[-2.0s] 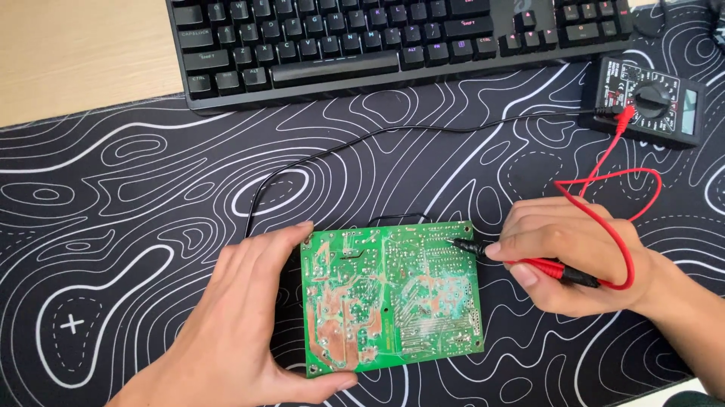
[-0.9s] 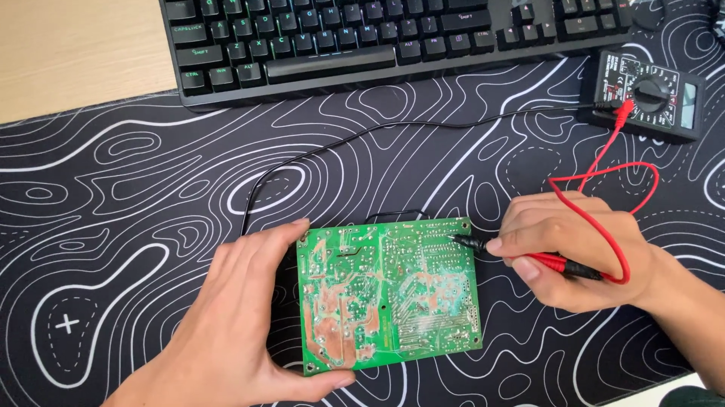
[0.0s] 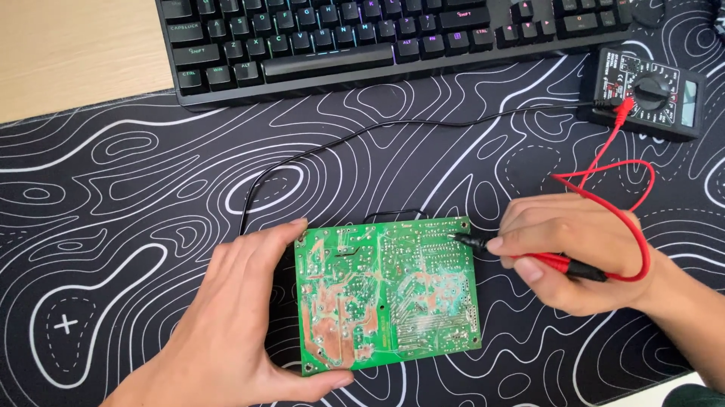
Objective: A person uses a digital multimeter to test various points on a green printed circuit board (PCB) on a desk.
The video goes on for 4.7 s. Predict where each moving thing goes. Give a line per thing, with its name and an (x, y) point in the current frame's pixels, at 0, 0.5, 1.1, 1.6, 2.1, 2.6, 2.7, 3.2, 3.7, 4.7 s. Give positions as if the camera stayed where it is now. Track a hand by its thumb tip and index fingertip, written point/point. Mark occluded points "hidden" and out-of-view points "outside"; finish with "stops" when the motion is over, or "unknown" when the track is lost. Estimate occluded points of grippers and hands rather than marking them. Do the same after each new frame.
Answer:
red and black multimeter probes: (535, 258) (535, 260) (545, 263) (509, 231) (508, 229) (510, 229) (513, 229) (515, 231) (522, 232) (531, 228)
right hand: (519, 261)/(493, 254) (516, 263)/(494, 257) (526, 264)/(504, 263) (496, 225)/(473, 231) (500, 222)/(472, 230) (501, 225)/(476, 232) (503, 223)/(479, 231) (508, 226)/(483, 234) (512, 226)/(491, 233) (521, 222)/(498, 232)

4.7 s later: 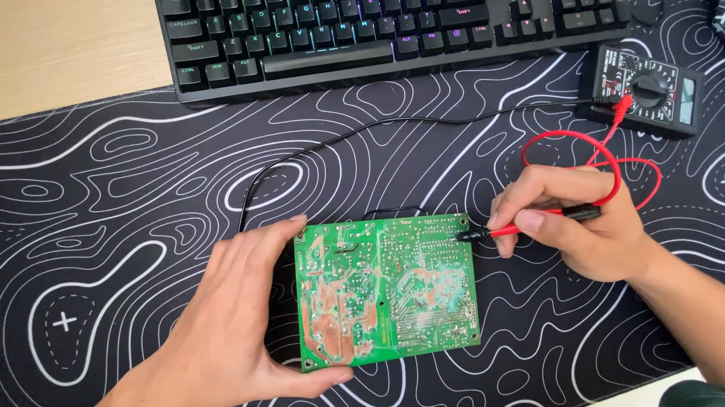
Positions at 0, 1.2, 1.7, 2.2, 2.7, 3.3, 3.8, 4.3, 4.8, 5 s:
red and black multimeter probes: (530, 224) (547, 223) (552, 221) (552, 232) (527, 260) (535, 228) (506, 222) stops
right hand: (520, 217)/(497, 227) (534, 217)/(513, 227) (538, 214)/(518, 226) (528, 234)/(514, 234) (498, 270)/(490, 255) (505, 247)/(502, 221) (479, 239)/(472, 225) stops

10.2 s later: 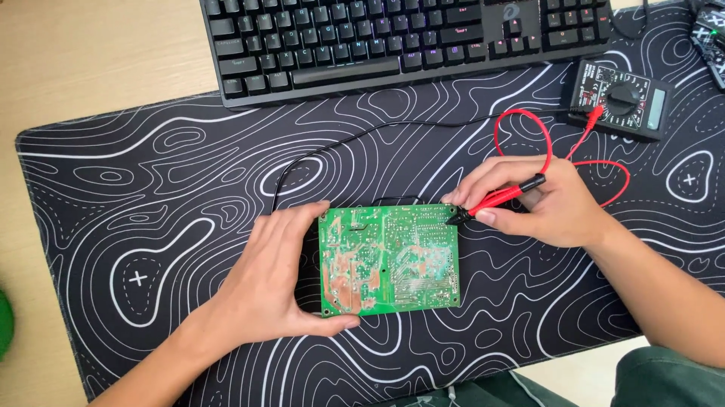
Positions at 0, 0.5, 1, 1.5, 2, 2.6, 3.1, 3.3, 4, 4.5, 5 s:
red and black multimeter probes: (496, 199) (492, 205) (481, 212) (480, 210) (485, 207) (491, 205) (496, 204) (499, 202) (497, 207) (479, 213) (481, 213)
right hand: (476, 217)/(469, 210) (472, 222)/(463, 212) (461, 230)/(451, 215) (460, 227)/(450, 214) (465, 225)/(456, 213) (470, 222)/(463, 214) (476, 221)/(467, 212) (478, 219)/(469, 211) (475, 224)/(467, 215) (460, 229)/(448, 218) (463, 231)/(452, 219)

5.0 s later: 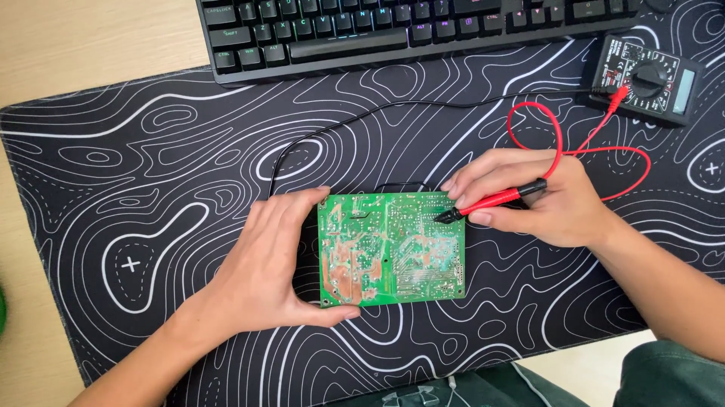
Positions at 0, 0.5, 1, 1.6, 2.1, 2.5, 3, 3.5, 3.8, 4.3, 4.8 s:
red and black multimeter probes: (492, 201) (495, 200) (499, 197) (502, 198) (504, 197) (505, 197) (509, 195) (512, 195) (515, 193) (511, 200) (509, 201)
right hand: (471, 220)/(460, 208) (476, 217)/(465, 208) (478, 215)/(468, 206) (480, 215)/(471, 206) (482, 214)/(473, 207) (484, 214)/(474, 207) (486, 214)/(477, 206) (489, 214)/(479, 206) (492, 212)/(482, 205) (488, 218)/(480, 213) (486, 218)/(478, 211)

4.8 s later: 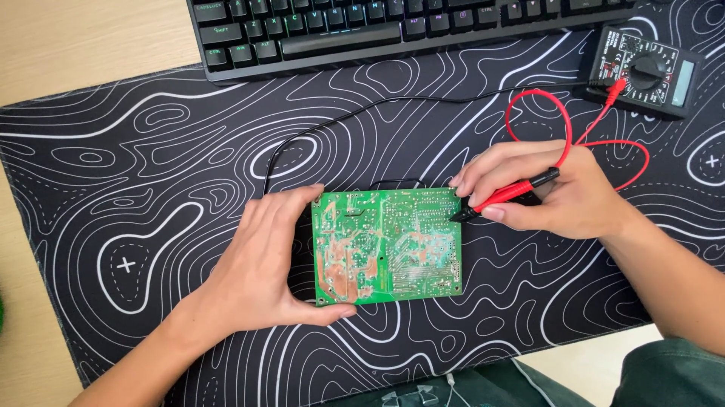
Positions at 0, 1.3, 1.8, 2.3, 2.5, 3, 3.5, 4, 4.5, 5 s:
red and black multimeter probes: (505, 196) (496, 201) (499, 201) (505, 199) (507, 197) (504, 203) (502, 206) stops
right hand: (482, 214)/(474, 207) (474, 221)/(465, 212) (477, 218)/(468, 212) (483, 216)/(474, 212) (486, 215)/(476, 213) (483, 221)/(473, 218) (483, 225)/(473, 221) stops

